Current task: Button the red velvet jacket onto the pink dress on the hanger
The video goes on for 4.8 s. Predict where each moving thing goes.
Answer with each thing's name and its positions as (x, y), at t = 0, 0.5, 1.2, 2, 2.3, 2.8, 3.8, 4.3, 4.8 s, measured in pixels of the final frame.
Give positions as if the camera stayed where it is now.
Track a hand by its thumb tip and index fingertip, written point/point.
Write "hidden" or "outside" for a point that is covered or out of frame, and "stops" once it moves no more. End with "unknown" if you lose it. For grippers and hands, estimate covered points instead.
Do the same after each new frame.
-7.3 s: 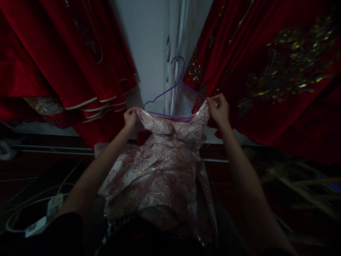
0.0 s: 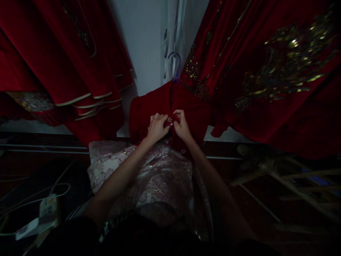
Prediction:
red velvet jacket: (170, 111) (169, 112) (170, 112) (170, 111) (170, 112) (171, 116) (170, 115) (174, 113) (177, 112)
left hand: (169, 126)/(170, 123) (165, 123)/(164, 121) (170, 124)/(169, 123) (172, 123)/(173, 121) (172, 119)/(175, 121) (173, 140)/(175, 134) (155, 129)/(153, 128) (159, 125)/(156, 124) (162, 126)/(158, 123)
right hand: (174, 123)/(174, 115) (172, 121)/(172, 116) (174, 121)/(173, 116) (174, 121)/(172, 113) (178, 118)/(177, 113) (181, 131)/(183, 126) (155, 132)/(159, 127) (165, 125)/(167, 123) (166, 124)/(168, 121)

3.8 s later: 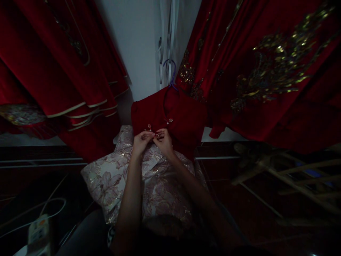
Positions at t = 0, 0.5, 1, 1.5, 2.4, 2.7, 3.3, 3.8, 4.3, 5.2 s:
red velvet jacket: (168, 119) (173, 117) (176, 116) (175, 116) (175, 116) stops
left hand: (155, 134)/(152, 133) (158, 130)/(155, 129) (162, 130)/(157, 128) (161, 130)/(159, 127) (156, 129)/(155, 126) (153, 129)/(153, 126) (155, 129)/(154, 125) (154, 129)/(154, 127) (151, 137)/(150, 133) (155, 144)/(153, 141)
right hand: (155, 137)/(158, 132) (164, 130)/(166, 127) (165, 128)/(167, 125) (164, 129)/(165, 127) (160, 127)/(160, 127) (157, 129)/(156, 127) (159, 130)/(157, 129) (158, 127)/(158, 127) (168, 136)/(165, 134) (175, 144)/(177, 142)

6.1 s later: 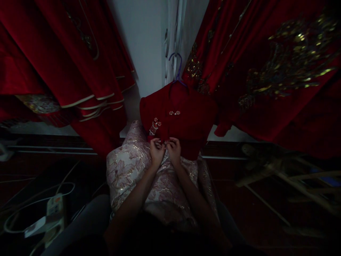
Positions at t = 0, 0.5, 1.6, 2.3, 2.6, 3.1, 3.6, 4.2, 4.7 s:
left hand: (164, 144)/(160, 140) (165, 143)/(163, 140) (165, 143)/(164, 141) (162, 143)/(162, 140) (164, 143)/(165, 141) (167, 143)/(165, 141) (166, 144)/(167, 143) (161, 125)/(161, 124) (177, 118)/(177, 114)
right hand: (167, 142)/(170, 139) (171, 142)/(173, 139) (169, 142)/(171, 141) (171, 144)/(174, 141) (173, 144)/(175, 142) stops

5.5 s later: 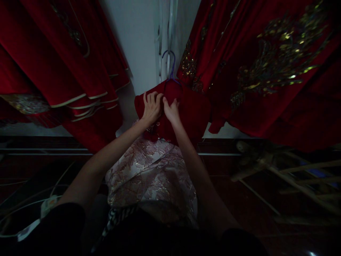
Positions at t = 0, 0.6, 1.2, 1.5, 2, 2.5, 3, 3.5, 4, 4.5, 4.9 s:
pink brocade dress: (158, 171) (158, 171) (159, 167) (160, 165) (161, 168) (162, 169) (160, 168) (161, 167) stops
red velvet jacket: (177, 114) (169, 100) (143, 119) (129, 128) stops
purple clothes hanger: (172, 78) (172, 78) (172, 78) (171, 92) (170, 94) (170, 94) (170, 94) (168, 94) (172, 93) stops
left hand: (162, 105)/(163, 97) (139, 92)/(136, 91) unknown
right hand: (166, 97)/(173, 96) (199, 96)/(200, 100) (204, 99)/(203, 103) (202, 98)/(201, 99) (213, 109)/(211, 110) (207, 106)/(205, 107) (219, 106)/(218, 106) (199, 94)/(196, 93) (205, 90)/(202, 90) (205, 90)/(202, 91) (202, 93)/(199, 94)

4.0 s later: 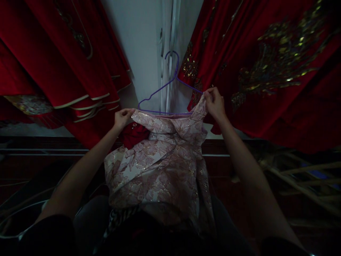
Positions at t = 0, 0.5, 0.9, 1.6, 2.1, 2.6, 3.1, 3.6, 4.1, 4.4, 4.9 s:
red velvet jacket: (136, 134) (136, 134) (136, 134) (136, 130) (136, 132) (136, 128) (142, 122) (150, 114) (148, 115) (149, 113) (151, 110)
left hand: (134, 110)/(133, 111) (133, 108)/(133, 109) (148, 95)/(147, 95) (136, 113)/(136, 116) (143, 124)/(143, 119) (139, 115)/(139, 116) unknown
right hand: (207, 92)/(204, 92) (207, 92)/(204, 92) (203, 95)/(201, 95) (202, 94)/(201, 97) (202, 95)/(200, 98) (202, 94)/(201, 97) (202, 94)/(201, 98) (198, 97)/(196, 101) (176, 110)/(179, 113) (171, 115)/(172, 115) (173, 108)/(176, 104)

